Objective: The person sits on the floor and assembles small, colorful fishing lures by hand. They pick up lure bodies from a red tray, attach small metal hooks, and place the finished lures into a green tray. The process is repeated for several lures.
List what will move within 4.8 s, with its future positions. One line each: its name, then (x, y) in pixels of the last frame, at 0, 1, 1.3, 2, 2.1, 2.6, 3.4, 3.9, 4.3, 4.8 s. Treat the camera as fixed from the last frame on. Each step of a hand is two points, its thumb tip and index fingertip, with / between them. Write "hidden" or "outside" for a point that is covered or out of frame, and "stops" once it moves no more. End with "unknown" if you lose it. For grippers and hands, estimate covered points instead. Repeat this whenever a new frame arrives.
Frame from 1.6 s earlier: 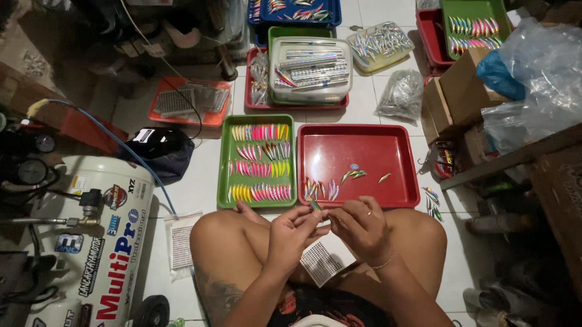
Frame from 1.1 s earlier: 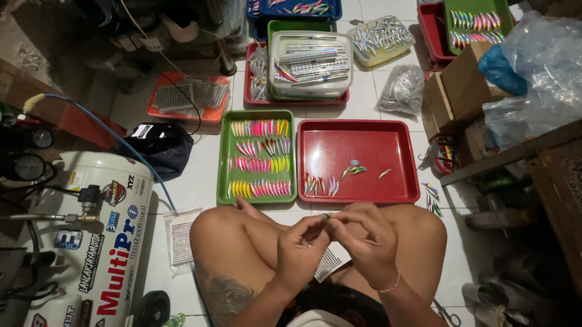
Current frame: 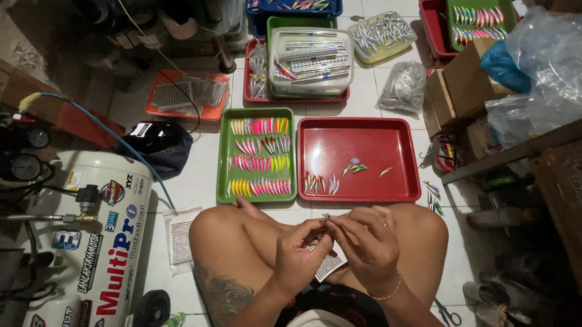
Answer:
green fishing lure: (326, 217) (317, 210) (315, 209) (318, 211) (319, 212) (327, 222) (330, 221) (331, 220) (332, 221) (250, 148)
left hand: (332, 232)/(333, 228) (329, 220)/(329, 216) (326, 217)/(326, 209) (323, 222)/(332, 206) (324, 222)/(335, 210) (334, 229)/(345, 219) (337, 233)/(347, 231) (337, 233)/(344, 235) (335, 232)/(347, 230) (245, 142)/(246, 139)
right hand: (331, 223)/(332, 217) (338, 227)/(340, 219) (337, 221)/(337, 220) (344, 221)/(349, 218) (348, 221)/(351, 215) (332, 226)/(333, 219) (335, 229)/(338, 220) (334, 230)/(338, 222) (363, 217)/(348, 216) (399, 129)/(391, 140)

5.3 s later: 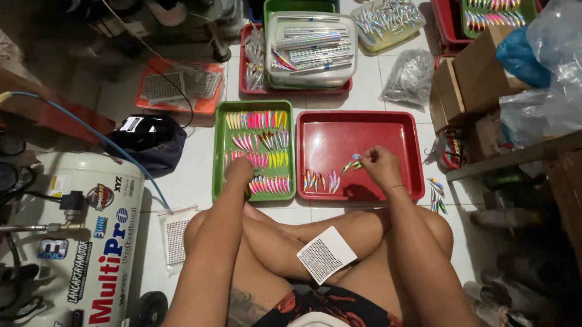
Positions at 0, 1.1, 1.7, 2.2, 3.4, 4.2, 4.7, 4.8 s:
green fishing lure: (357, 166) (357, 166) (357, 166) (360, 163) (304, 222) (320, 246) (319, 238) (320, 238)
left hand: (252, 170)/(251, 172) (275, 190)/(272, 188) (280, 185)/(275, 185) (285, 182)/(282, 180) (312, 218)/(312, 209) (325, 234)/(325, 224) stops
right hand: (360, 159)/(366, 157) (354, 164)/(359, 165) (362, 163)/(373, 170) (360, 165)/(368, 168) (330, 221)/(335, 204) (334, 233)/(341, 224) (337, 233)/(336, 230) (337, 234)/(337, 230)

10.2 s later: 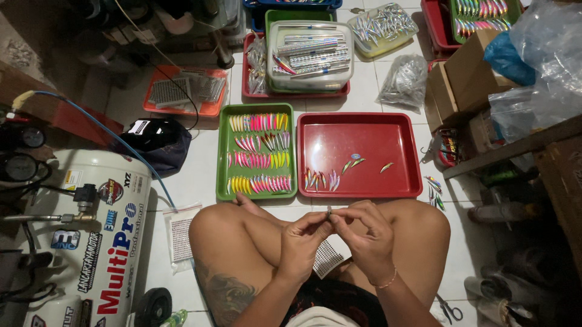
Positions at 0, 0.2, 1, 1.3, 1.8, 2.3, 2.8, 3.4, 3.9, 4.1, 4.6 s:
green fishing lure: (329, 213) (327, 213) (328, 213) (318, 207) (295, 195) (281, 188) stops
yellow-green and orange fishing lure: (387, 166) (387, 166) (387, 166) (387, 166) (387, 166) hidden hidden hidden (304, 200) (311, 207) (329, 211)
left hand: (331, 225)/(328, 217) (330, 224)/(327, 216) (329, 225)/(333, 219) (314, 212)/(318, 206) (276, 181)/(275, 181) (276, 184)/(275, 184) (275, 180)/(274, 183) (309, 179)/(310, 178) (310, 205)/(312, 201) (313, 206)/(318, 201) (326, 214)/(330, 200)
right hand: (334, 216)/(335, 212) (333, 218)/(334, 211) (339, 217)/(340, 208) (380, 186)/(368, 197) (371, 150)/(375, 151) (372, 160)/(380, 162) (383, 168)/(389, 170) (318, 177)/(318, 176) (333, 202)/(336, 187) (339, 210)/(344, 195) (341, 213)/(350, 203)

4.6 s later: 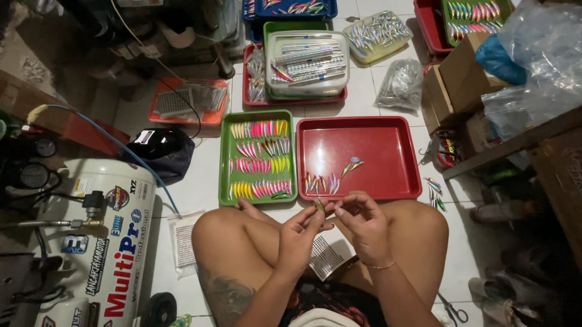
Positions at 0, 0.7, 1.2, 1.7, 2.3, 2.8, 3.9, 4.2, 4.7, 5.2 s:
yellow-green and orange fishing lure: (320, 207) (314, 206) (316, 206) (323, 208) (324, 209) (325, 211) (308, 207) (305, 205) (307, 204) (311, 207)
left hand: (322, 213)/(326, 200) (317, 214)/(321, 202) (319, 214)/(322, 204) (326, 222)/(325, 210) (326, 224)/(328, 213) (326, 221)/(330, 211) (321, 215)/(318, 206) (316, 210)/(317, 205) (317, 216)/(321, 199) (319, 216)/(325, 205)
right hand: (338, 212)/(345, 202) (334, 211)/(334, 204) (335, 212)/(337, 207) (329, 212)/(331, 208) (328, 217)/(331, 210) (343, 213)/(341, 208) (333, 216)/(330, 211) (333, 214)/(333, 211) (338, 212)/(338, 205) (343, 211)/(342, 205)

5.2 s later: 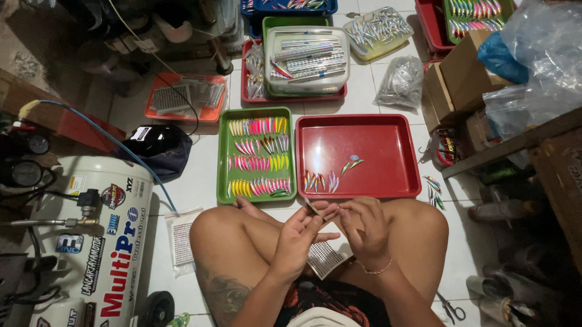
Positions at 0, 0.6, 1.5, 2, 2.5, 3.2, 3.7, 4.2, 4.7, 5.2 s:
yellow-green and orange fishing lure: (313, 208) (322, 218) (321, 213) (286, 186) hidden hidden hidden (229, 188) stops
olive green fishing lure: (356, 163) (356, 163) (356, 163) (356, 163) (356, 163) (353, 151) (348, 134) (318, 198) (319, 200) (325, 206)
left hand: (320, 216)/(325, 205) (329, 222)/(337, 215) (332, 227)/(336, 223) (296, 183)/(294, 185) (232, 175)/(231, 175) (228, 181)/(226, 180) (267, 161)/(264, 160) (316, 203)/(317, 199) (320, 208)/(322, 204) (325, 216)/(323, 207)
right hand: (344, 211)/(343, 205) (325, 219)/(325, 212) (328, 221)/(328, 214) (376, 150)/(380, 152) (355, 163)/(364, 166) (355, 160)/(363, 165) (344, 140)/(346, 148) (320, 210)/(324, 206) (347, 209)/(351, 192) (335, 208)/(343, 204)

